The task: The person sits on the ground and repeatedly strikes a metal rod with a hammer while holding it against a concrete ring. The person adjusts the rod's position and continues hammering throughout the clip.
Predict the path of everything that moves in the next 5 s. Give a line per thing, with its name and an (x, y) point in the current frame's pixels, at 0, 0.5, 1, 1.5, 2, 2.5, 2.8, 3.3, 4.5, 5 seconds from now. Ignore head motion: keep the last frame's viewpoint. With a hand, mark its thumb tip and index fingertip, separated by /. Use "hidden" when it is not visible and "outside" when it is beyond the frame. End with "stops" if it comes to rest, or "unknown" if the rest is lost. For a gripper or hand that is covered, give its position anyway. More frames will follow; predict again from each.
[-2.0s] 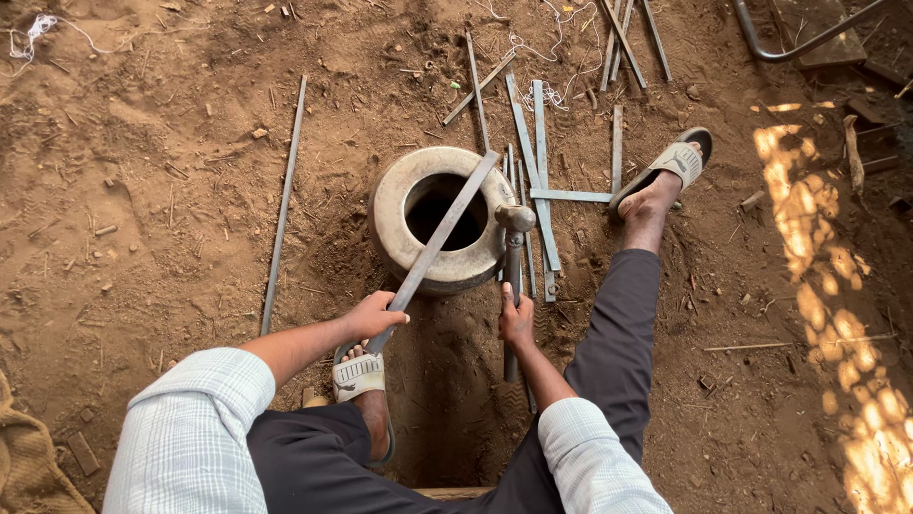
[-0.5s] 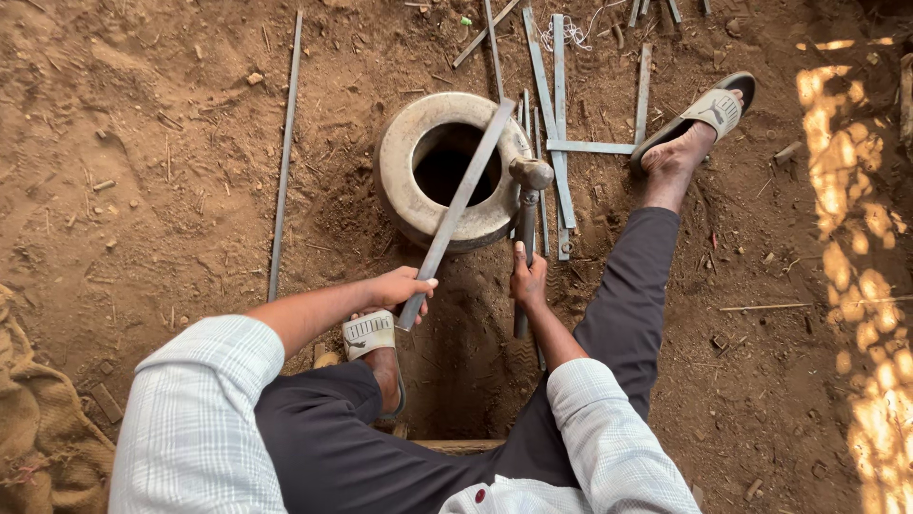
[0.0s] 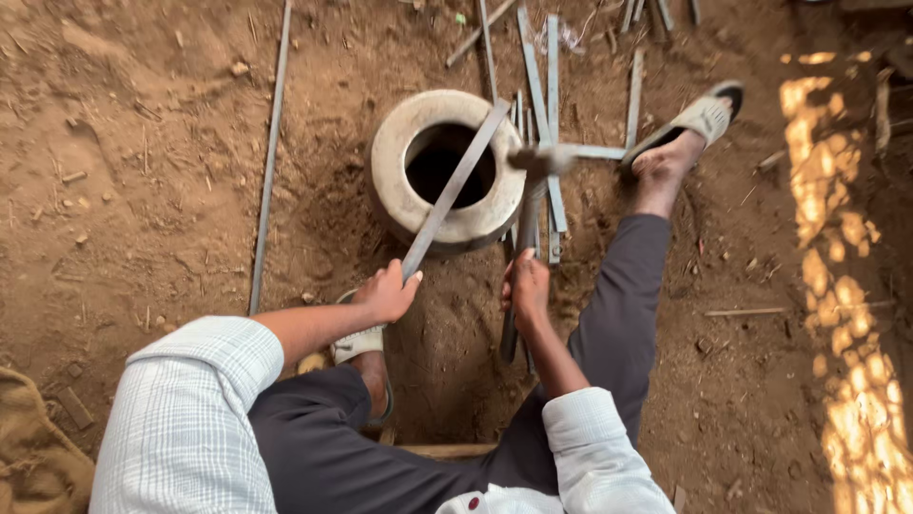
metal hammer: (529, 221) (521, 191) (570, 203) (530, 211) (573, 203) (541, 205) (525, 221) (544, 215) (526, 218) (523, 195)
left hand: (419, 271)/(399, 270) (414, 266)/(394, 265) (408, 257)/(388, 254) (400, 255)/(377, 248) (397, 254)/(373, 244) (404, 257)/(381, 249) (403, 262)/(378, 259) (411, 275)/(389, 281) (398, 264)/(382, 267) (397, 264)/(378, 274)
right hand: (528, 246)/(510, 272) (526, 210)/(526, 235) (564, 239)/(544, 258) (531, 226)/(530, 252) (556, 245)/(542, 256) (534, 240)/(531, 264) (525, 244)/(523, 265) (540, 247)/(529, 265) (526, 245)/(525, 266) (521, 221)/(526, 243)

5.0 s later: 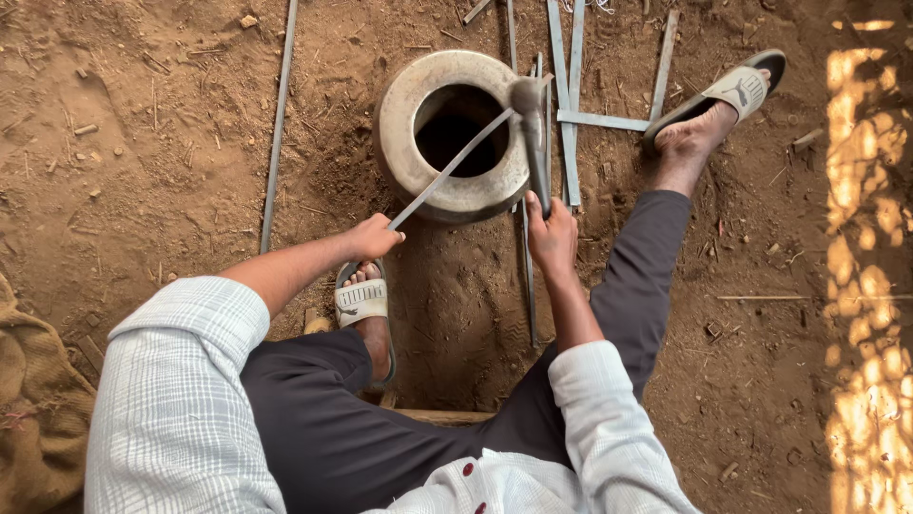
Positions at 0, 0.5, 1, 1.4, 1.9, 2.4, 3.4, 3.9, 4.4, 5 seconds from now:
metal hammer: (536, 166) (538, 185) (534, 180) (528, 195) (509, 204) (528, 222) (516, 229) (520, 228) (512, 221) (517, 220)
left hand: (404, 235)/(386, 244) (395, 241)/(379, 232) (390, 249)/(381, 231) (385, 245)/(380, 225) (387, 242)/(381, 224) (405, 255)/(401, 247) (399, 242)/(379, 238) (400, 233)/(385, 229) (404, 237)/(388, 233) (407, 239)/(393, 232)
right hand: (533, 193)/(538, 217) (539, 212)/(541, 241) (523, 214)/(520, 232) (525, 232)/(520, 250) (516, 234)/(514, 255) (531, 244)/(530, 267) (495, 255)/(505, 269) (500, 251)/(511, 262) (495, 249)/(499, 251) (500, 249)/(504, 251)

